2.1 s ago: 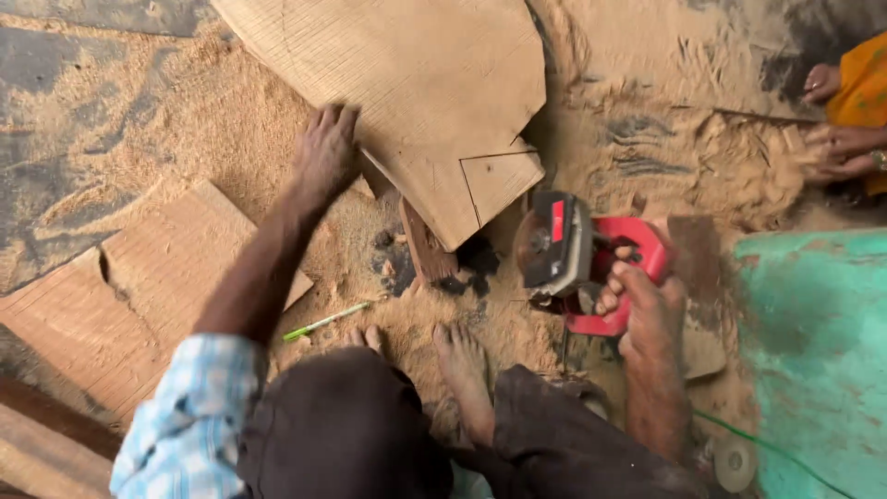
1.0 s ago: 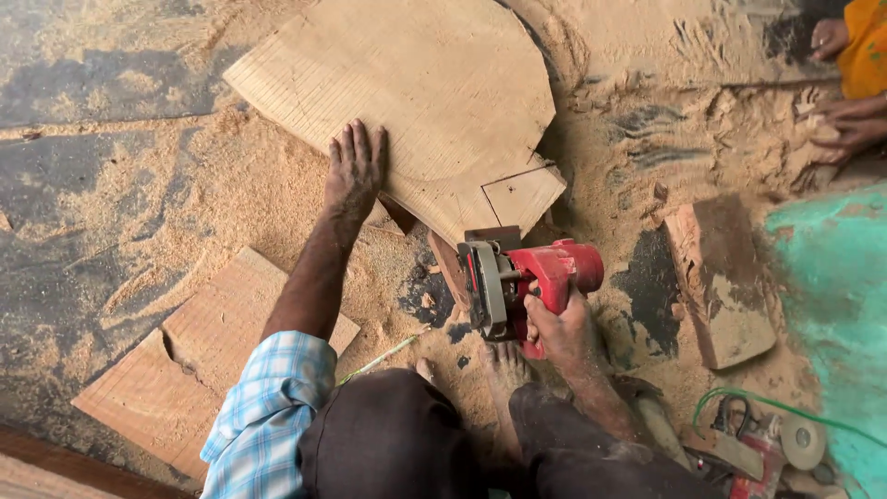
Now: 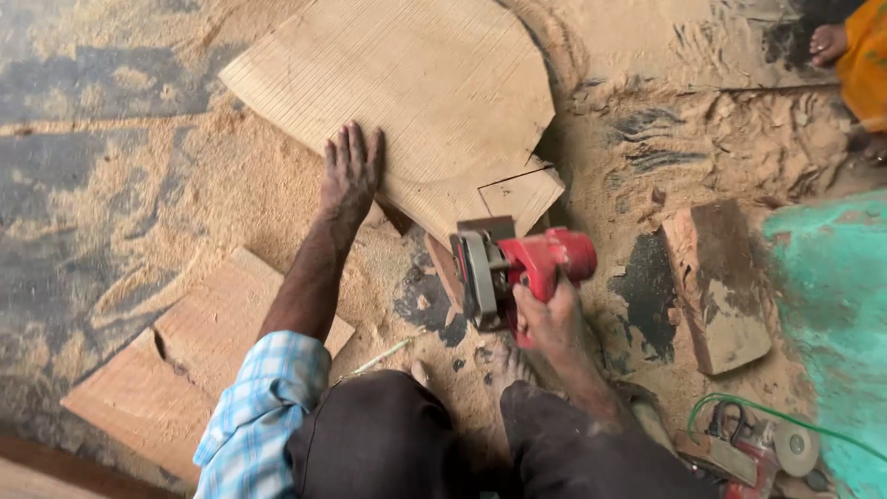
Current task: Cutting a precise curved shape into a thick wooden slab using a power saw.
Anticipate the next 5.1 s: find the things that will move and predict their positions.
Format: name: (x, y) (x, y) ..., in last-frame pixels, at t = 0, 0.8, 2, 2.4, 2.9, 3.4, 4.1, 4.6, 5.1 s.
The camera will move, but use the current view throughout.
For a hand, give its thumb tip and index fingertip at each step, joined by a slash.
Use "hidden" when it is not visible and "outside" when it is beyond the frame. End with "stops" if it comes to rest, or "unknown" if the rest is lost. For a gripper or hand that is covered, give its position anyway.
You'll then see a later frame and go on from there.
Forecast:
red handheld circular saw: (518, 274) (525, 275) (525, 280) (525, 283) (516, 269) (511, 248) (507, 243) (501, 227) (504, 232)
left hand: (366, 165)/(375, 121) (370, 160)/(372, 119) (370, 154)/(372, 112) (363, 154)/(371, 113) (372, 155)/(373, 115) (374, 151)/(367, 113) (372, 155)/(365, 116) (366, 155)/(364, 116) (365, 154)/(357, 116)
right hand: (522, 287)/(528, 282) (533, 288)/(539, 281) (533, 291)/(539, 281) (535, 292)/(541, 284) (531, 274)/(538, 266) (529, 250)/(533, 243) (522, 249)/(526, 229) (517, 231)/(522, 219) (516, 241)/(523, 231)

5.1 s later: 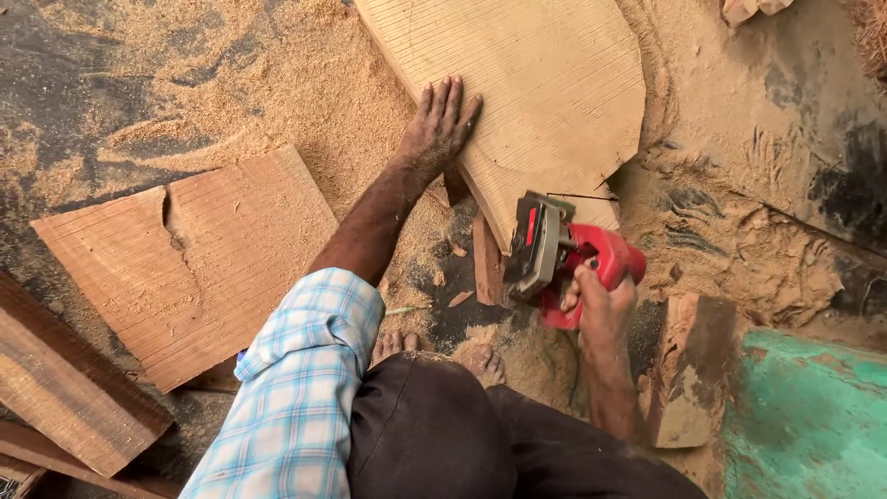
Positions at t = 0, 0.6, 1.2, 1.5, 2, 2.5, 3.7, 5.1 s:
red handheld circular saw: (571, 259) (566, 239) (569, 249) (574, 318) (652, 346) (676, 369) (650, 390) (631, 282)
thick rounded pale wooden slab: (513, 80) (513, 80) (513, 80) (513, 80) (513, 80) (529, 93) (522, 126) (504, 126)
left hand: (460, 128)/(477, 92) (451, 134)/(473, 94) (450, 128)/(476, 91) (436, 122)/(481, 89) (459, 112)/(486, 81) (433, 102)/(482, 83) (439, 103)/(475, 87) (476, 257)/(525, 224)
right hand: (580, 272)/(588, 266) (583, 245)/(587, 242) (583, 254)/(589, 248) (600, 331)/(604, 323) (678, 366)/(678, 354) (704, 394)/(702, 385) (682, 409)/(676, 406) (640, 282)/(641, 278)

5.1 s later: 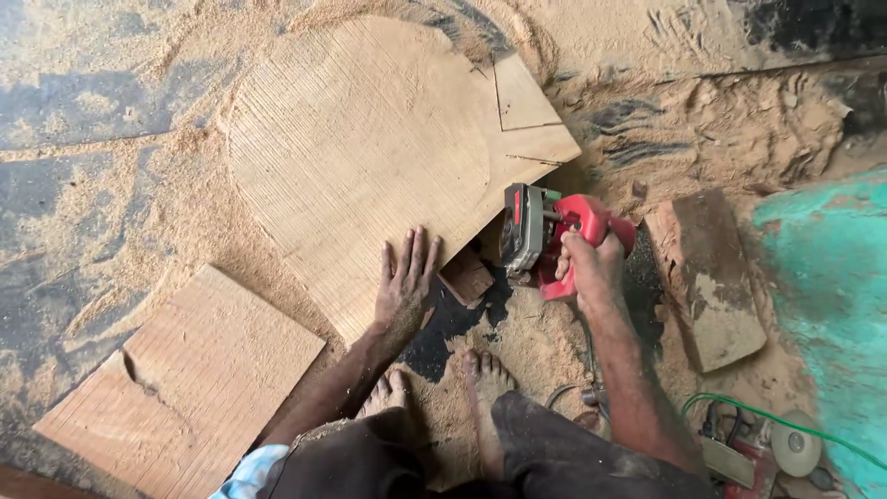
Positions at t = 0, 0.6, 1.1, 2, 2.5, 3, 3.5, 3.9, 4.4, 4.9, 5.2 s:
red handheld circular saw: (561, 238) (560, 218) (561, 226) (553, 204) (555, 218) (539, 199) (534, 207) (528, 182) (535, 213) (536, 185) (547, 211)
left hand: (419, 289)/(435, 240) (431, 294)/(434, 238) (435, 289)/(433, 235) (411, 277)/(430, 238) (414, 282)/(429, 240) (414, 290)/(426, 243) (412, 282)/(420, 240) (422, 287)/(419, 238) (423, 301)/(421, 236) (429, 291)/(426, 238) (432, 306)/(425, 239)
right hand: (567, 235)/(572, 227) (566, 221)/(571, 218) (561, 227)/(566, 225) (556, 203)/(561, 202) (561, 222)/(566, 221) (555, 195)/(559, 193) (547, 206)/(550, 202) (548, 180)/(548, 174) (551, 208)/(552, 201) (552, 179)/(554, 171) (556, 214)/(562, 200)

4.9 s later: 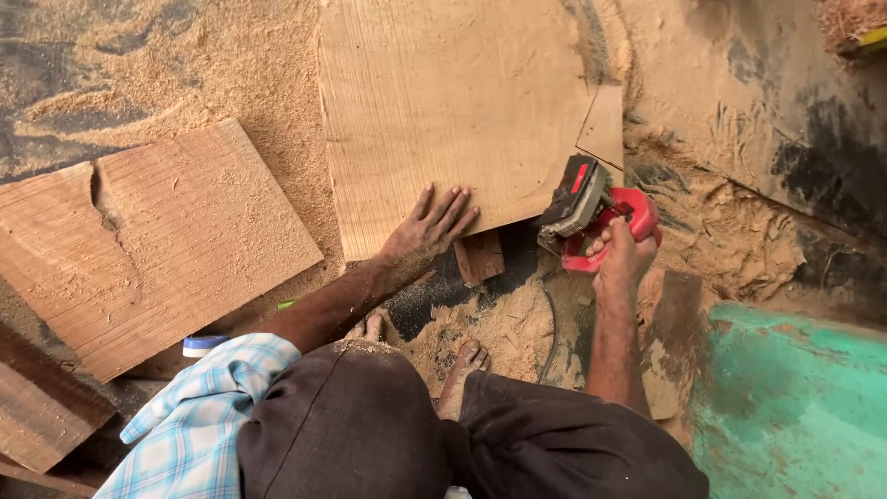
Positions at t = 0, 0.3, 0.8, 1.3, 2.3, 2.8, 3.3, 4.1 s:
red handheld circular saw: (597, 216) (594, 244) (674, 386) (706, 367) hidden hidden (702, 368) (683, 367)
thick rounded pale wooden slab: (457, 108) (457, 108) (469, 93) (459, 110) (497, 87) (497, 87) (497, 87) (455, 100)
left hand: (442, 260)/(476, 209) (439, 275)/(478, 210) (422, 225)/(470, 205) (382, 204)/(420, 159) (247, 390)/(189, 350) (182, 409)/(130, 375) (100, 370)/(63, 349) (358, 375)/(376, 321)
right hand: (616, 220)/(619, 213) (605, 250)/(612, 241) (708, 417)/(707, 411) (737, 378)/(735, 374) (564, 152)/(548, 131) unknown

